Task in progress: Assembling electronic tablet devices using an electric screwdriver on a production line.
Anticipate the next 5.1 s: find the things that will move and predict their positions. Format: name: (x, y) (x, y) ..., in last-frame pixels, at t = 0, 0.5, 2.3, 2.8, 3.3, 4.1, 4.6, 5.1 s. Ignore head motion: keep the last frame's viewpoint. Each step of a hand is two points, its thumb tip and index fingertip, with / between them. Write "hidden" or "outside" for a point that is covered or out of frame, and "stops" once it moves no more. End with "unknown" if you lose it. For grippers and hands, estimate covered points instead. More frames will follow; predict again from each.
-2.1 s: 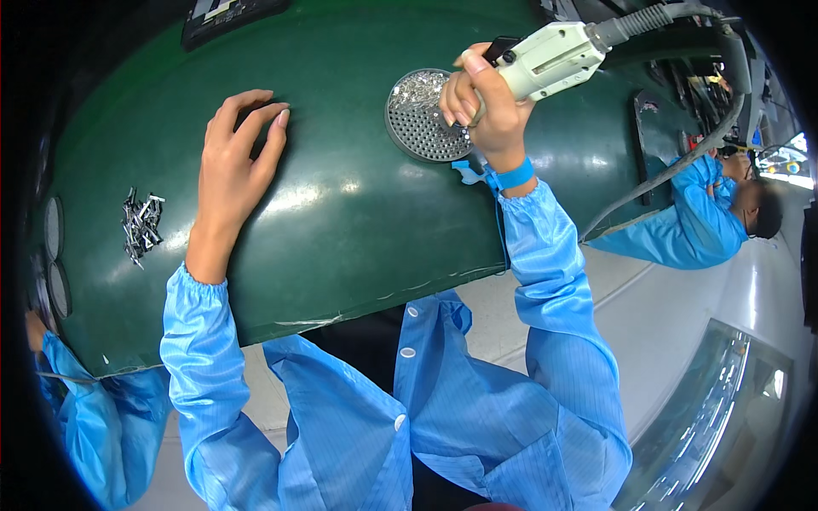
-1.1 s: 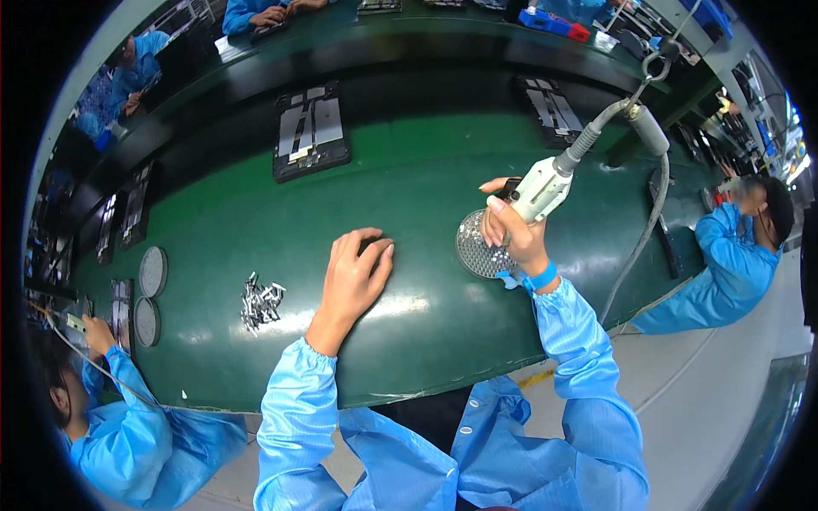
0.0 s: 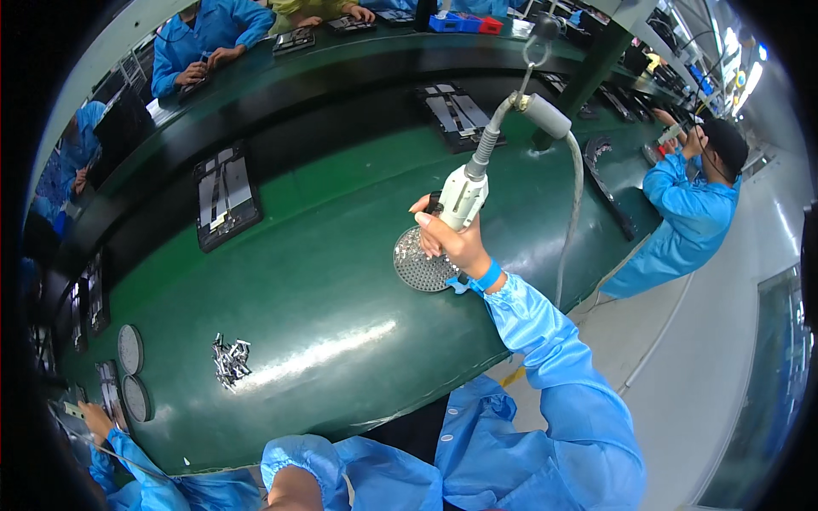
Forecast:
pale green electric screwdriver: (460, 201) (462, 201) (456, 207) (431, 217) (459, 208) (475, 198) (472, 188) (469, 207)
open black tablet with silver interior: (456, 115) (456, 115) (456, 115) (438, 113) (337, 146) (377, 355) stops
small metal bracket: hidden hidden hidden hidden hidden hidden (220, 333) (219, 302)
left hand: outside outside (369, 137)/(350, 140) (420, 132)/(413, 142) (306, 160)/(280, 149) (275, 377)/(272, 381) (221, 329)/(218, 326) (219, 307)/(220, 302)
right hand: (423, 218)/(417, 211) (424, 219)/(420, 212) (420, 224)/(419, 217) (411, 232)/(406, 218) (422, 224)/(422, 212) (441, 205)/(431, 198) (435, 203)/(426, 196) (432, 222)/(429, 214)

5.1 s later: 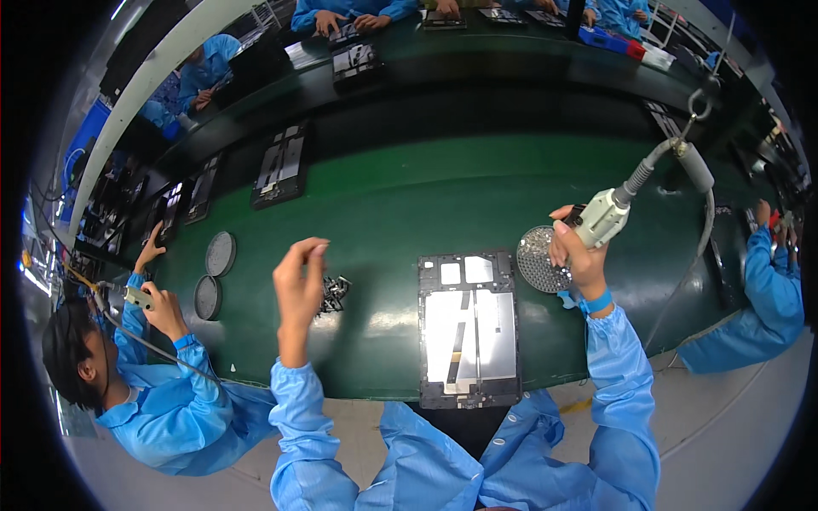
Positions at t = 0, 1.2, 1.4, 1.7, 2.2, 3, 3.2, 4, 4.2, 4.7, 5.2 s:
pale green electric screwdriver: (598, 221) (606, 211) (589, 202) (483, 210) (446, 230) (446, 237) (442, 236) (445, 239) (456, 228) (463, 225) (450, 228)
small metal bracket: (325, 245) (430, 246) (431, 262) (436, 279) (442, 279) hidden hidden hidden hidden hidden hidden
left hand: (323, 250)/(325, 244) (422, 250)/(423, 245) (423, 263)/(424, 263) (423, 282)/(430, 279) (433, 278)/(440, 277) (429, 280)/(436, 279) (428, 280)/(435, 279) (431, 277)/(439, 277) stops
right hand: (559, 225)/(558, 215) (561, 214)/(557, 204) (548, 205)/(541, 196) (445, 222)/(437, 217) (434, 225)/(414, 229) (436, 230)/(413, 229) (431, 226)/(411, 230) (475, 224)/(403, 227) (514, 225)/(407, 230) (530, 226)/(415, 236) (516, 239)/(398, 218)

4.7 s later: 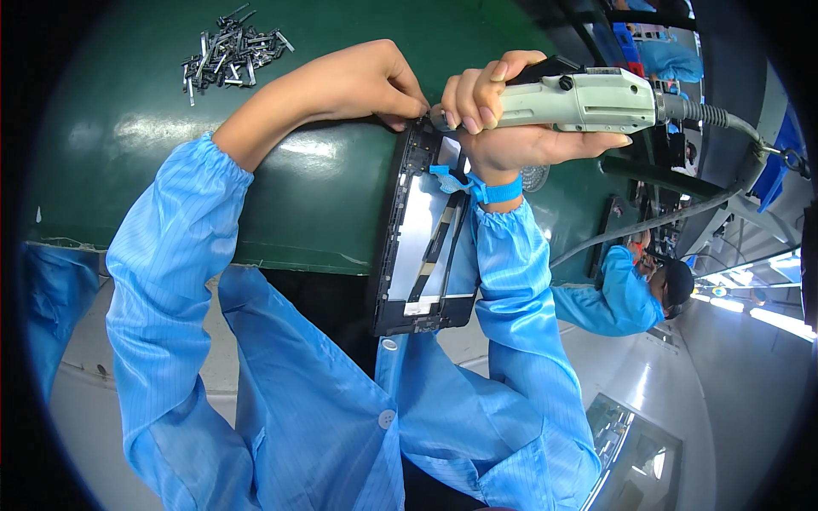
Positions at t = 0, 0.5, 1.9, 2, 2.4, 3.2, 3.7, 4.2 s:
pale green electric screwdriver: (573, 102) (572, 97) (553, 91) (552, 83) (529, 73) (536, 68) (545, 63) (628, 131)
open black tablet with silver interior: (429, 230) (429, 230) (429, 230) (429, 230) (429, 230) (429, 230) (429, 230) (446, 117)
left hand: (418, 112)/(422, 114) (418, 111)/(420, 113) (409, 109)/(411, 112) (409, 106)/(411, 109) (403, 101)/(407, 103) (401, 102)/(404, 102) (407, 182)/(415, 138) (386, 203)/(394, 138)
right hand: (618, 161)/(507, 59) (625, 172)/(497, 19) (599, 127)/(467, 27) (522, 79)/(470, 15) (483, 49)/(479, 47) (478, 41)/(477, 41) (482, 56)/(460, 57) (615, 96)/(623, 80)

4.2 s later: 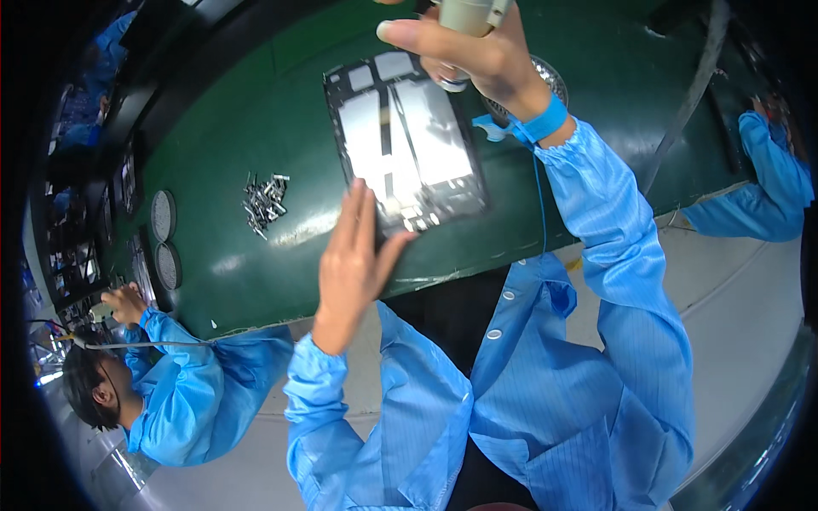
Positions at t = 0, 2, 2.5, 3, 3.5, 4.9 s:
pale green electric screwdriver: (470, 15) (596, 43) (598, 44) (596, 43) (596, 42) (593, 34)
open black tablet with silver interior: (404, 143) (252, 37) stops
left hand: (410, 232)/(373, 191) (377, 100)/(374, 89) stops
right hand: (392, 30)/(397, 1) (534, 49)/(528, 49) (538, 48)/(523, 46) (540, 48)/(525, 45) (539, 47)/(521, 40) (527, 46)/(524, 43)

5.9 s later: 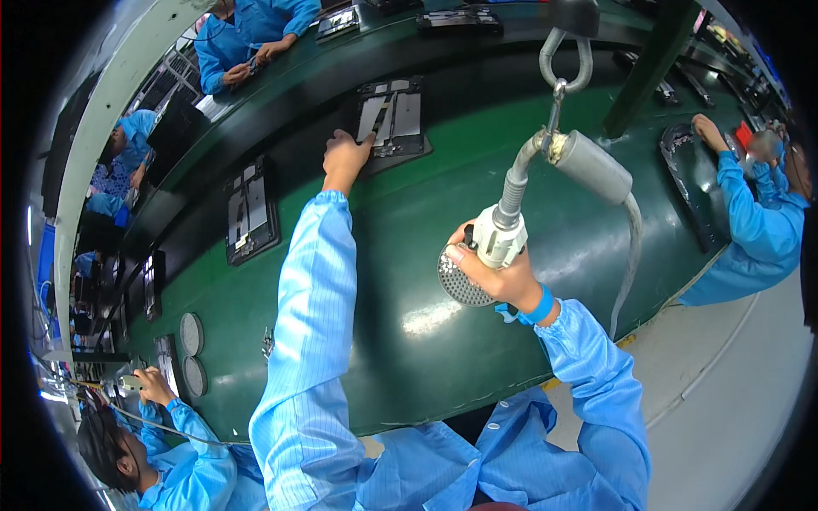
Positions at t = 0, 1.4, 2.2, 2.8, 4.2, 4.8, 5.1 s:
pale green electric screwdriver: (498, 238) (503, 230) (526, 213) (514, 216) (530, 214) (524, 218) (523, 216)
open black tablet with silver interior: (392, 121) (323, 127) (377, 383) (402, 360) (380, 346) (405, 351) (410, 353)
left hand: (372, 135)/(340, 141) (299, 126)/(296, 127) (376, 385)/(336, 364) (463, 422)/(425, 399) (419, 392)/(366, 366) (364, 335)/(339, 315) (349, 338)/(328, 322)
right hand: (453, 256)/(457, 242) (458, 250)/(465, 237) (480, 221)/(476, 213) (468, 229)/(463, 222) (486, 218)/(476, 210) stops

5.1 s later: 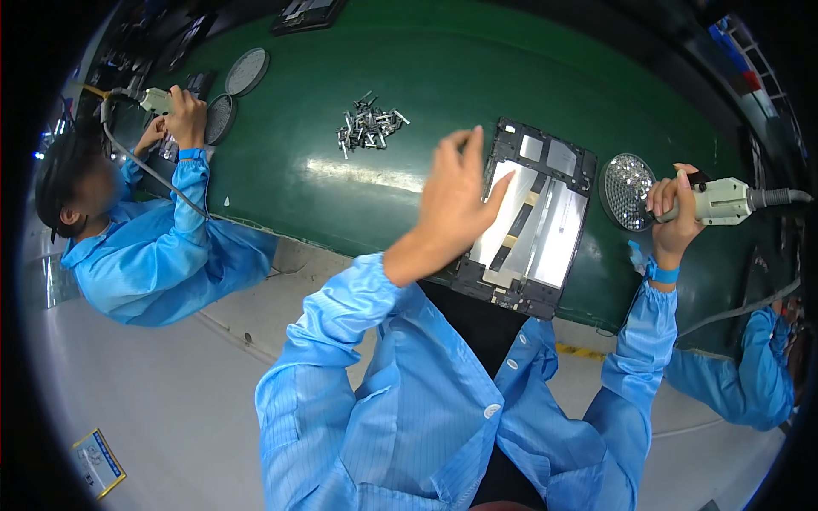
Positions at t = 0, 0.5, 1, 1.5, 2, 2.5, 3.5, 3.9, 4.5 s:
pale green electric screwdriver: (714, 203) (715, 207) (716, 205) (714, 205) (712, 204) (712, 205) (599, 102) (563, 98) (558, 104)
small metal bracket: hidden (365, 103) (510, 123) (513, 122) (512, 122) (512, 122) (506, 164) (502, 164) (498, 167)
left hand: (489, 161)/(479, 129) (362, 104)/(356, 97) (497, 120)/(497, 114) (501, 120)/(502, 116) (502, 121)/(501, 116) (504, 123)/(507, 117) (495, 164)/(502, 160) (489, 164)/(496, 161) (489, 166)/(495, 166)
right hand: (685, 177)/(680, 166) (685, 180)/(680, 169) (681, 178)/(679, 168) (676, 178)/(677, 169) (675, 178)/(674, 169) (674, 178)/(674, 170) (534, 96)/(523, 93) (513, 101)/(499, 99) (527, 101)/(499, 102)

